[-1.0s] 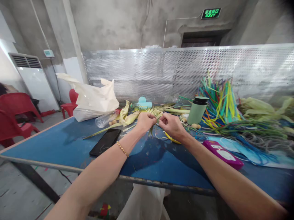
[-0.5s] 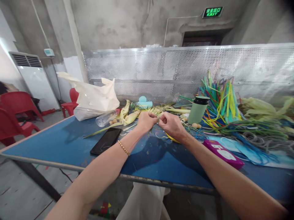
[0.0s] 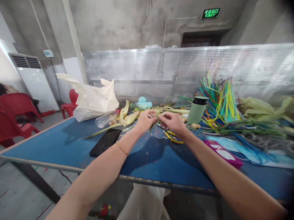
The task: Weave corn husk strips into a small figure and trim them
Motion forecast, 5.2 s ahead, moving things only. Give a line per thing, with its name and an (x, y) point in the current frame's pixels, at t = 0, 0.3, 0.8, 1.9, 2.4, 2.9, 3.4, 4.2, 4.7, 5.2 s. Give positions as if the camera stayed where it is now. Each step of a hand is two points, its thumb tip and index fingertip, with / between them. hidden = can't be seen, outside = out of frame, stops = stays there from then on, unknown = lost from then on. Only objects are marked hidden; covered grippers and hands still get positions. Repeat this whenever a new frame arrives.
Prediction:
left hand: (158, 119)/(156, 113) (163, 120)/(159, 117) (163, 124)/(158, 123) (161, 122)/(159, 123) (160, 120)/(159, 120) (160, 119)/(159, 122) (163, 118)/(160, 120) (159, 118)/(158, 118) (162, 120)/(160, 122) (159, 119)/(158, 121)
right hand: (158, 116)/(159, 120) (161, 114)/(163, 118) (158, 119)/(163, 123) (162, 114)/(165, 120) (159, 120)/(162, 122) (162, 119)/(166, 123) (160, 119)/(163, 122) (160, 118)/(162, 122) (161, 116)/(164, 120) (168, 115)/(171, 121)

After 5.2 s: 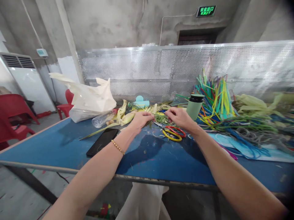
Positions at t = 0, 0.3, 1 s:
left hand: (156, 117)/(155, 120) (151, 114)/(150, 114) (161, 120)/(158, 120)
right hand: (165, 113)/(168, 119) (165, 133)/(164, 130) (163, 109)/(162, 116)

